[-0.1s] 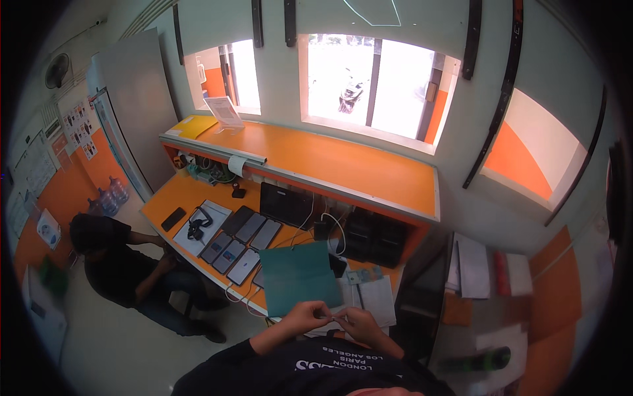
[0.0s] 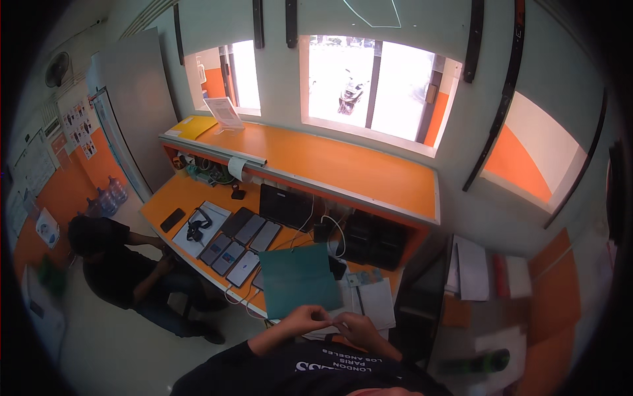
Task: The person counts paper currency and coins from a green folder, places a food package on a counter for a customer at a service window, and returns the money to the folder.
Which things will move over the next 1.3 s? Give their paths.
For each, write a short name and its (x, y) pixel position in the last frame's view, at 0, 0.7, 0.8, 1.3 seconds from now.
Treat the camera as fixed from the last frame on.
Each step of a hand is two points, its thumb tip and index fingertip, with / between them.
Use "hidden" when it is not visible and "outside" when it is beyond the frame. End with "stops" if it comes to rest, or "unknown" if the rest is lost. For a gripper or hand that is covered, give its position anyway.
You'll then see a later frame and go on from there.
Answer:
small folded banknote: (332, 323) (291, 307) (281, 301) (276, 305)
left hand: (329, 325)/(327, 322) (287, 310)/(285, 306) (277, 308)/(275, 303) (273, 308)/(271, 305)
right hand: (335, 326)/(335, 322) (294, 311)/(295, 308) (285, 307)/(285, 304) (282, 308)/(282, 305)

